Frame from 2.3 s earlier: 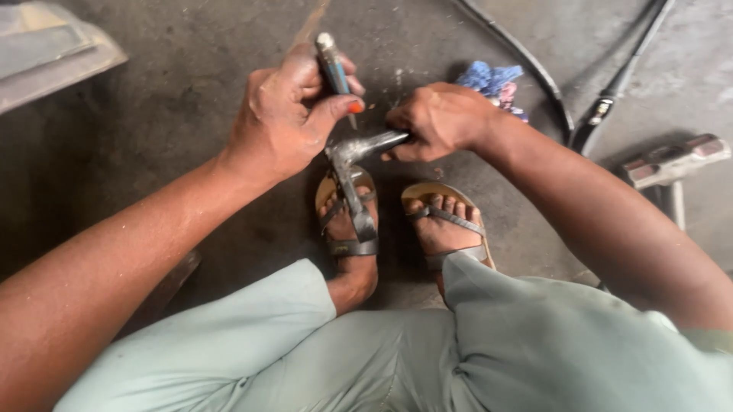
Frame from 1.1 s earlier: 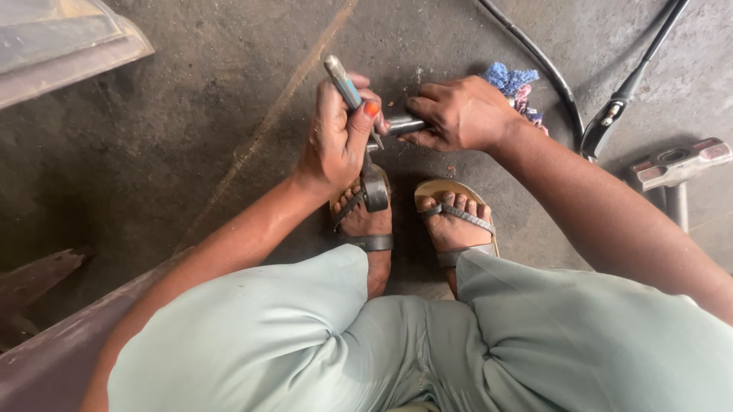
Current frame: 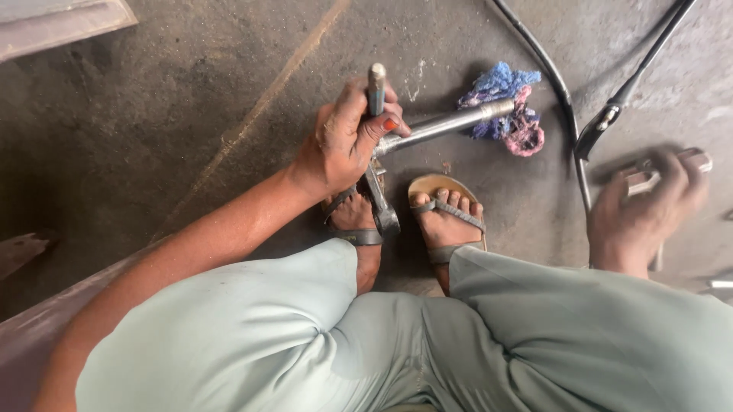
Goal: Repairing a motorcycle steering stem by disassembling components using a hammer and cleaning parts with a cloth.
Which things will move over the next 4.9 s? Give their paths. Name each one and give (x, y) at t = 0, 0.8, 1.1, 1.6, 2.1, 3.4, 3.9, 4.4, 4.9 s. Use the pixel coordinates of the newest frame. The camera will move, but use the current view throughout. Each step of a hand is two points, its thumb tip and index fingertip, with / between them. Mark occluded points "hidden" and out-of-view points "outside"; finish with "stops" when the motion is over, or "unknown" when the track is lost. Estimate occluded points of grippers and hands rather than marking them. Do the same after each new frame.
steering stem with lower fork clamp: (410, 135) (427, 163) (439, 197) (466, 175) (384, 216) stops
blue steel chisel: (376, 98) (410, 139) (404, 148) (460, 185) (441, 189) (384, 194) (387, 189) (392, 196) (393, 215)
metal-handled sledge hammer: (657, 183) (657, 183) (657, 183) (657, 183) (657, 183) (657, 183) (625, 185) (439, 173) (392, 205)
left hand: (392, 114)/(390, 98) (415, 155)/(422, 128) (409, 161)/(413, 139) (462, 203)/(465, 173) (441, 206)/(447, 190) (398, 205)/(401, 192) (397, 197)/(402, 189) (399, 200)/(401, 180) (392, 205)/(408, 194)
right hand: (629, 179)/(658, 151) (618, 199)/(646, 185) (639, 193)/(669, 172) (640, 192)/(669, 170) (637, 210)/(673, 187) (671, 189)/(710, 180) (628, 195)/(658, 184) (498, 189)/(497, 136) (467, 212)/(489, 178)

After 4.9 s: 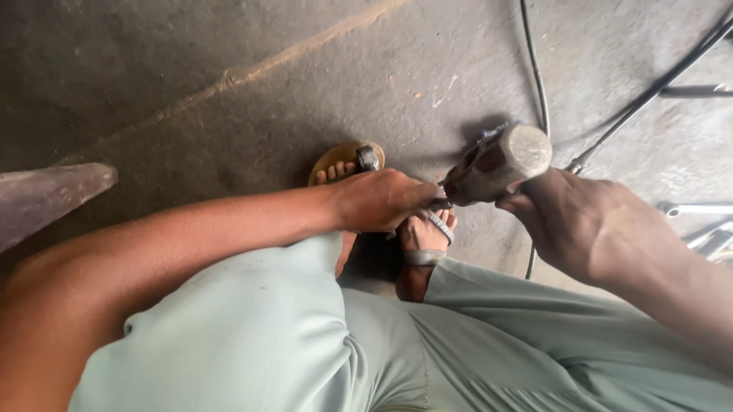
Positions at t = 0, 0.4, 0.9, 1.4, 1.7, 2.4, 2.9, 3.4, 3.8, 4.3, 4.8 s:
steering stem with lower fork clamp: (407, 197) (407, 197) (407, 197) (407, 197) (407, 197) (407, 197) (407, 197) (465, 241) (537, 207) (547, 92) (557, 134)
blue steel chisel: (433, 204) (443, 189) (433, 207) (439, 218) (429, 222) (416, 78) (442, 96) (422, 95) stops
metal-handled sledge hammer: (504, 169) (525, 178) (547, 186) (665, 169) (574, 160) (604, 215) (633, 243) stops
blue and pink rag: (504, 159) (504, 159) (504, 159) (504, 159) (504, 159) (504, 159) (498, 210) (497, 208) (536, 219) (479, 239) (448, 128)
left hand: (414, 203)/(441, 192) (410, 198)/(438, 179) (421, 210)/(450, 189) (423, 206)/(452, 201) (424, 223)/(446, 219) (385, 115)/(370, 98) (371, 145)/(400, 126) (391, 234)/(422, 223) (447, 214)/(450, 188) (446, 62)/(469, 107) (454, 100)/(466, 131)
right hand: (511, 209)/(533, 186) (441, 216)/(451, 204) (557, 215)/(561, 200) (607, 222)/(602, 220) (593, 205)/(592, 204) (590, 224)/(594, 237) (500, 220)/(522, 203) (506, 223)/(518, 206) (571, 223)/(580, 216) (507, 243)/(502, 220) (476, 188)/(483, 140)

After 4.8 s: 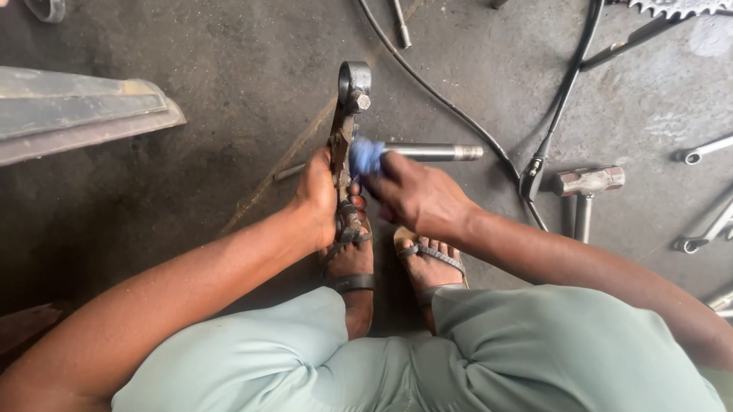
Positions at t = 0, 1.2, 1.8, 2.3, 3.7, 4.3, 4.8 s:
steering stem with lower fork clamp: (387, 152) (397, 152) (367, 157) (376, 167) (442, 157) stops
blue and pink rag: (369, 160) (379, 195) (383, 145) (414, 198) (400, 98) (385, 155) (355, 140)
left hand: (331, 152)/(348, 171) (336, 148)/(358, 174) (330, 145)/(352, 168) (342, 151)/(360, 178) (403, 181)/(394, 118) (377, 128)/(388, 126) (357, 158)/(363, 135)
right hand: (382, 208)/(366, 170) (381, 196)/(360, 191) (372, 166)/(379, 146) (385, 161)/(380, 169) (393, 139)/(400, 113) (388, 156)/(384, 133) (427, 142)/(428, 121)

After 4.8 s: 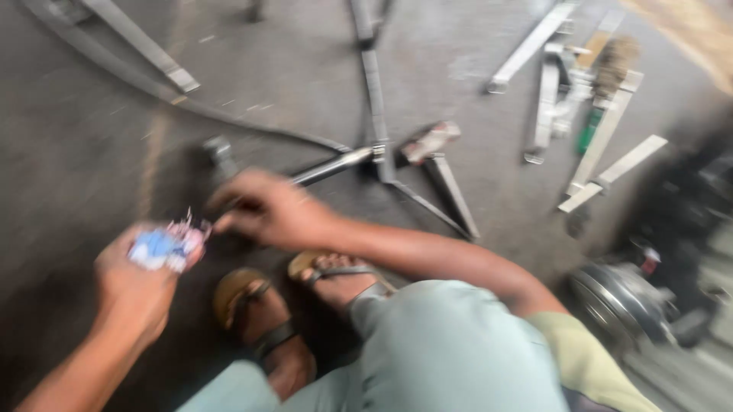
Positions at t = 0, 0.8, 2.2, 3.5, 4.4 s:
blue and pink rag: (167, 246) (86, 156) (244, 161) (158, 225) (178, 199)
steel bearing race ring: (69, 42) (69, 42) (239, 190) (232, 212) hidden
left hand: (186, 257)/(178, 233) (85, 150)/(80, 147) (187, 212)/(197, 204) (186, 233)/(203, 230) (264, 220)/(244, 183)
right hand: (227, 224)/(216, 203) (256, 184)/(258, 174) (252, 182)/(234, 171) (240, 270)/(223, 239) (250, 196)/(242, 228)

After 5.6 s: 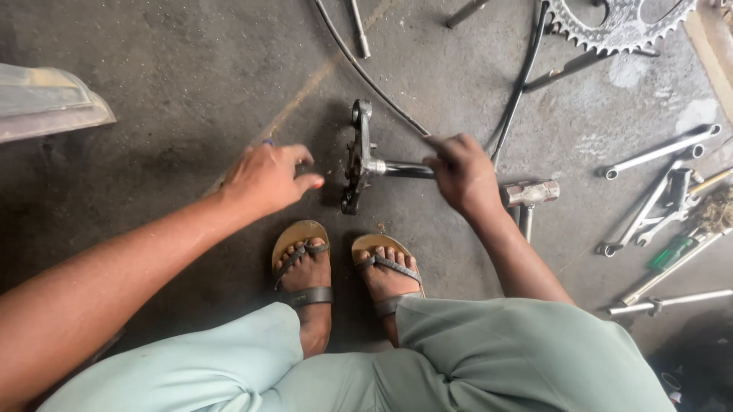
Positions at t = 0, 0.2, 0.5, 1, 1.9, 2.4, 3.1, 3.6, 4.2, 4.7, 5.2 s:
steering stem with lower fork clamp: (392, 168) (392, 168) (387, 176) (461, 116) hidden hidden outside hidden hidden hidden hidden
blue and pink rag: (266, 145) (273, 161) (293, 165) (286, 146) hidden hidden hidden outside hidden hidden hidden
left hand: (317, 181)/(306, 163) (315, 196)/(310, 170) (321, 176)/(304, 148) unknown
right hand: (429, 155)/(436, 144) (409, 195)/(419, 154) (412, 190)/(424, 180) unknown

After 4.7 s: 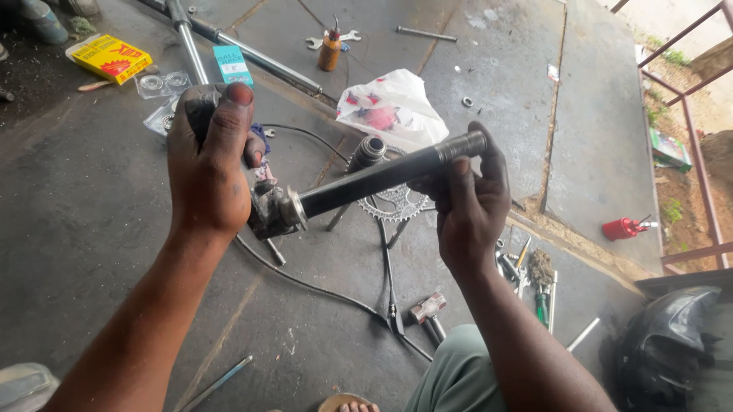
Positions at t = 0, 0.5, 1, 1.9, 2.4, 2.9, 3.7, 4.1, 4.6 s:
steering stem with lower fork clamp: (344, 190) (349, 191) (348, 199) (353, 203) (352, 205) (395, 189) (409, 211) (412, 218) (408, 220)
blue and pink rag: (261, 149) (256, 141) (271, 172) (266, 168) (261, 152) (298, 156) hidden hidden hidden
steel bearing race ring: (294, 208) (295, 208) (282, 219) (293, 221) (296, 219) (338, 215) (357, 227) (362, 234) (350, 235)
left hand: (234, 89)/(236, 112) (231, 90)/(236, 101) (224, 89)/(249, 113) (237, 101)/(245, 128) (237, 107)/(247, 118) (262, 113)/(275, 129) (330, 133)/(309, 120) (355, 143)/(317, 119) (328, 140)/(310, 125)
right hand: (460, 163)/(472, 125) (470, 171)/(490, 125) (463, 186)/(517, 134) (470, 183)/(504, 138) (479, 186)/(506, 135) (385, 227)/(381, 186) (375, 257)/(362, 200) (373, 260)/(366, 209) (368, 263)/(355, 213)

